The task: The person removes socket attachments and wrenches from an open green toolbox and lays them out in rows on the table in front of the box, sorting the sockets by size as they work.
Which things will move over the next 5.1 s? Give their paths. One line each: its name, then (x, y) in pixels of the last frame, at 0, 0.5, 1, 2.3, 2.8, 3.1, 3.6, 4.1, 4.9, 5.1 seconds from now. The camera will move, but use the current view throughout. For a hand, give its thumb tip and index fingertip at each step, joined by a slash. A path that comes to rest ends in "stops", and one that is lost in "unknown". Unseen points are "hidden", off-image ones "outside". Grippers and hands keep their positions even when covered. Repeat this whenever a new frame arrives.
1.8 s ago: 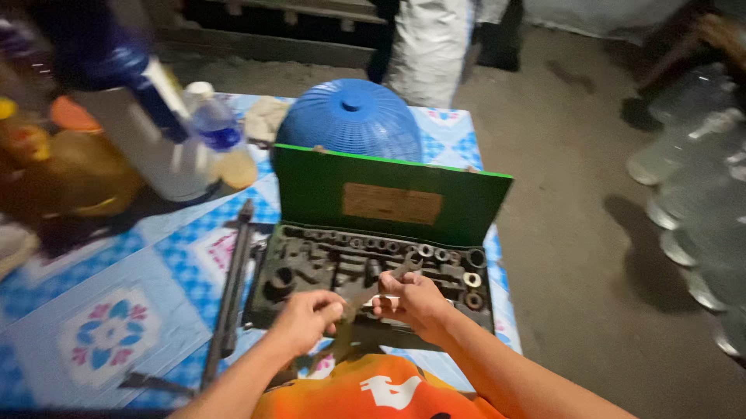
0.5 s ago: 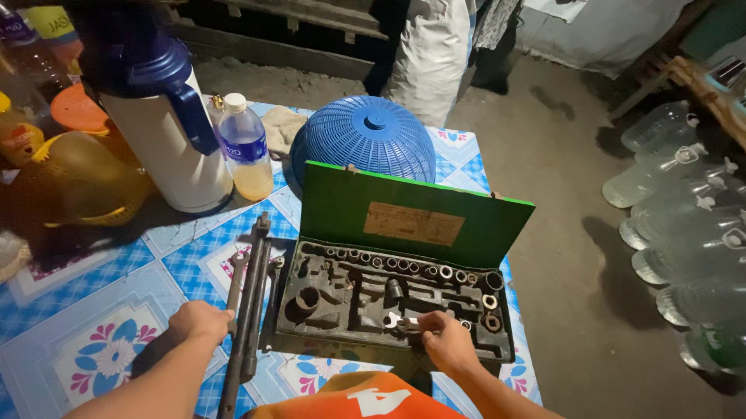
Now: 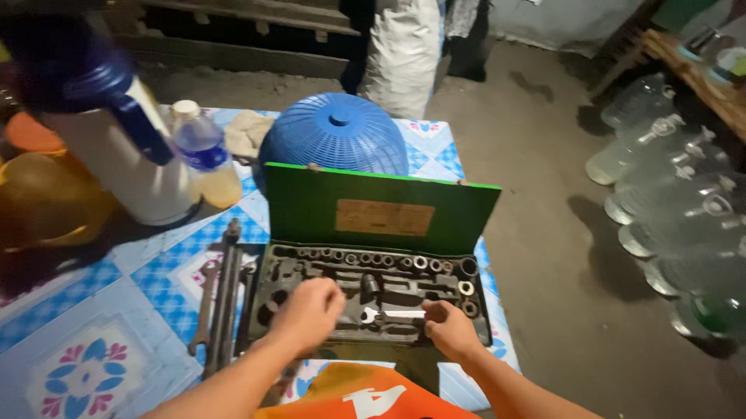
shiny combination wrench: (399, 314) (426, 319) (430, 317) (398, 316) (392, 315) (399, 318) (372, 281) (235, 315) (181, 312) (181, 306)
left hand: (337, 296)/(334, 300) (401, 320)/(409, 317) (396, 320)/(403, 315) (190, 326)/(184, 333) (197, 318)/(189, 323) (196, 298)/(189, 292) (322, 298)/(324, 292) (240, 315)/(244, 316) (188, 296)/(184, 291) (187, 293)/(174, 293)
right hand: (431, 324)/(425, 308) (454, 340)/(444, 321) (465, 340)/(453, 324) (419, 319)/(412, 314) (396, 320)/(412, 320) (411, 323)/(418, 320) (368, 276)/(368, 288) (280, 335)/(276, 328) (297, 343)/(295, 341) (297, 343)/(294, 340)

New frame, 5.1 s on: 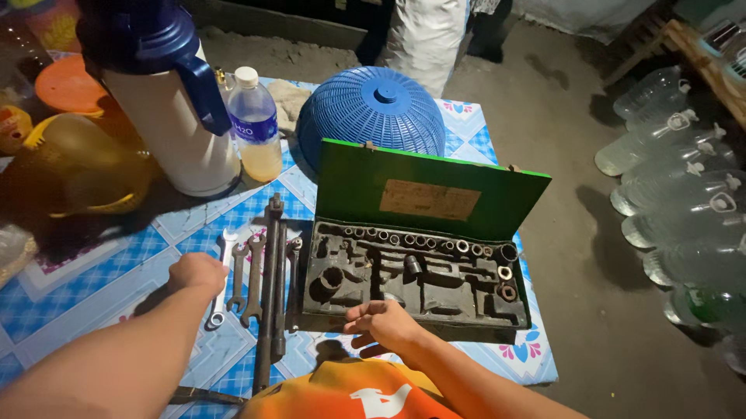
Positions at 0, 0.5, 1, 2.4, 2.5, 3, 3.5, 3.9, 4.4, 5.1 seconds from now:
large dark socket: (326, 282) (326, 282) (326, 282) (348, 280) (351, 276) (353, 274) (356, 276) (353, 279) (333, 296) (341, 354)
left hand: (226, 268)/(212, 268) (263, 255)/(260, 253) (311, 300)/(302, 310) (348, 280)/(322, 261) (363, 286)/(335, 258) (361, 287)/(343, 259) (361, 291)/(343, 266) (357, 293)/(340, 268) (324, 283)/(317, 298) (341, 357)/(320, 335)
right hand: (355, 323)/(350, 320) (360, 313)/(351, 313) (501, 315)/(507, 314) (501, 297)/(511, 303) (503, 296)/(522, 304) (516, 284)/(520, 276) (525, 275)/(535, 277) (519, 273)/(532, 274) (529, 281)/(545, 269) (453, 355)/(450, 360)

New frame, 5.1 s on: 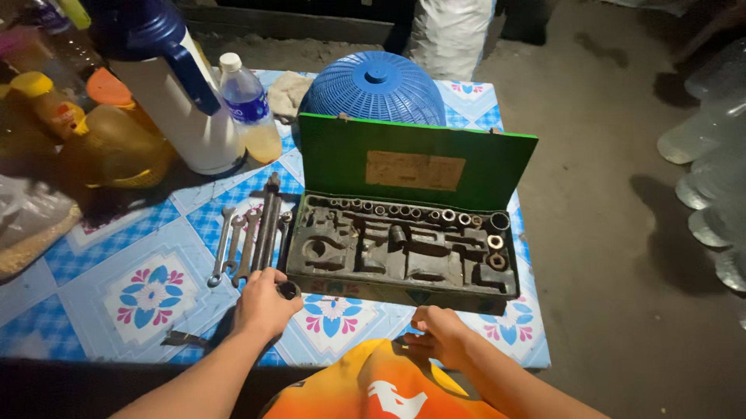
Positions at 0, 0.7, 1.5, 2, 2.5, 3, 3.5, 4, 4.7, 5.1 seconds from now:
wide dark socket: (499, 221) (499, 221) (499, 221) (499, 221) (504, 213) (496, 212) (508, 200) (474, 195) (410, 259) (340, 305)
left hand: (298, 301)/(282, 281) (292, 196)/(285, 185) (296, 115)/(296, 116) (299, 121)/(292, 108) (337, 231)/(338, 221) (314, 259)/(317, 249) (301, 279)/(305, 271) (316, 278)/(320, 270) (278, 307)/(268, 299) (343, 323)/(343, 295)
right hand: (417, 316)/(416, 322) (498, 285)/(497, 285) (502, 280)/(514, 275) (499, 280)/(499, 279) (497, 224)/(510, 207) (491, 223)/(499, 208) (511, 199)/(530, 215) (465, 200)/(481, 193) (408, 264)/(409, 255) (355, 288)/(350, 319)

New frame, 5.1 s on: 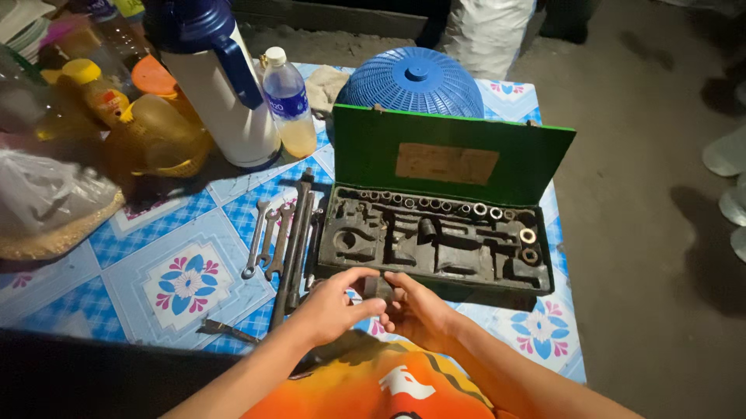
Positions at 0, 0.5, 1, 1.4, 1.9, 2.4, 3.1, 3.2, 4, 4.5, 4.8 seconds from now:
wide dark socket: (377, 287) (356, 305) (365, 302) (366, 292) (353, 288) (366, 299) (347, 284) (346, 286) hidden hidden hidden
left hand: (380, 304)/(380, 279) (349, 282)/(345, 296) (315, 291)/(341, 264) (328, 280)/(338, 268) (349, 300)/(349, 280) (340, 292)/(335, 302) (317, 301)/(310, 274) (318, 302)/(312, 278) (347, 232)/(393, 253) (404, 259)/(413, 265) (405, 265)/(412, 270)
right hand: (390, 273)/(384, 302) (371, 295)/(360, 309) (375, 302)/(366, 295) (374, 307)/(368, 280) (361, 293)/(355, 278) (374, 302)/(374, 286) (338, 298)/(344, 277) (338, 300)/(342, 277) (370, 285)/(365, 259) (530, 260)/(541, 258) (528, 257)/(537, 255)

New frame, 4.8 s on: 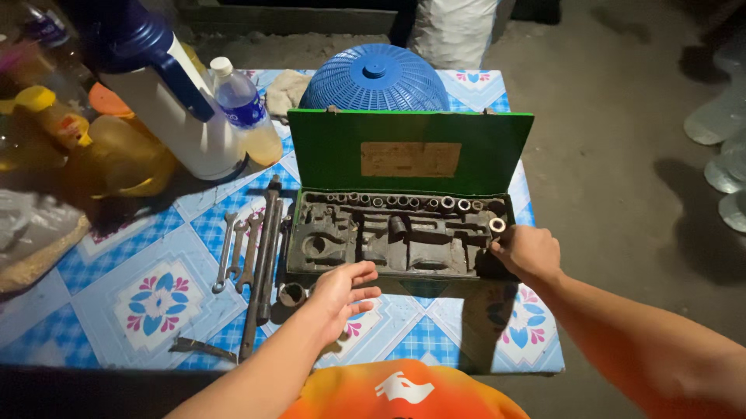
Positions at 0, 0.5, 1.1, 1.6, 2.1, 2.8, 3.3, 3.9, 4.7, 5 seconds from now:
rusty thick socket: (499, 244) (481, 235) (376, 309) (342, 294) (333, 296) hidden hidden hidden (337, 298) (337, 298)
bright thick socket: (497, 225) (497, 225) (497, 225) (497, 225) (497, 225) (497, 225) (499, 226) (495, 224) (484, 228) (407, 294)
left hand: (363, 264)/(374, 269) (371, 270)/(378, 269) (371, 322)/(365, 305) (301, 318)/(299, 313) (291, 322)/(289, 323) (366, 265)/(363, 267) (361, 262)/(359, 267) (355, 256)/(355, 258) (340, 265)/(340, 269) (315, 277)/(320, 278)
right hand: (491, 245)/(502, 242) (502, 231)/(492, 238) (390, 314)/(385, 321) (329, 308)/(339, 295) (320, 316)/(334, 288) (475, 274)/(477, 257) (498, 240)/(501, 207) (494, 231)/(499, 217) (491, 233)/(496, 228) (409, 307)/(411, 289)

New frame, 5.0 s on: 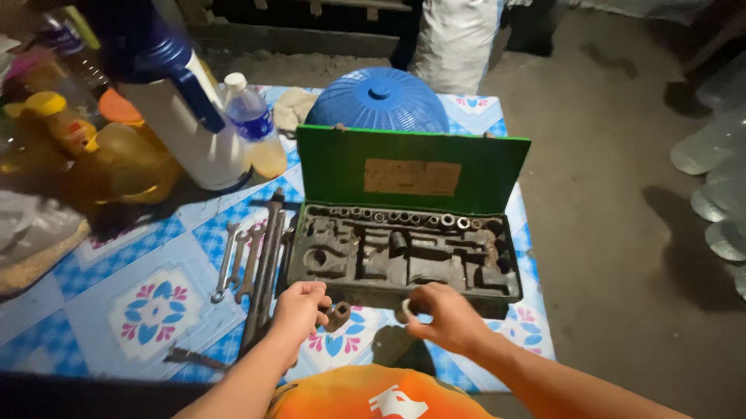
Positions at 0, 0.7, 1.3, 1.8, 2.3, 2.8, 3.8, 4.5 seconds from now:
bright thick socket: (408, 310) (366, 308) (361, 312) stops
small brownish socket: (477, 225) (477, 225) (477, 225) (477, 225) (479, 223) (483, 220) (382, 315) (380, 313)
left hand: (319, 289)/(323, 290) (281, 321)/(285, 316) (305, 302)/(307, 322) (357, 285)/(356, 280) (358, 274)/(357, 268) (364, 268)/(363, 261) (322, 320)/(325, 313) (340, 299)/(332, 289)
right hand: (411, 322)/(414, 304) (358, 334)/(360, 302) (377, 315)/(388, 307) (472, 255)/(478, 242) (475, 229)/(480, 214) (489, 212)/(488, 220) (379, 323)/(384, 314) (405, 302)/(417, 305)

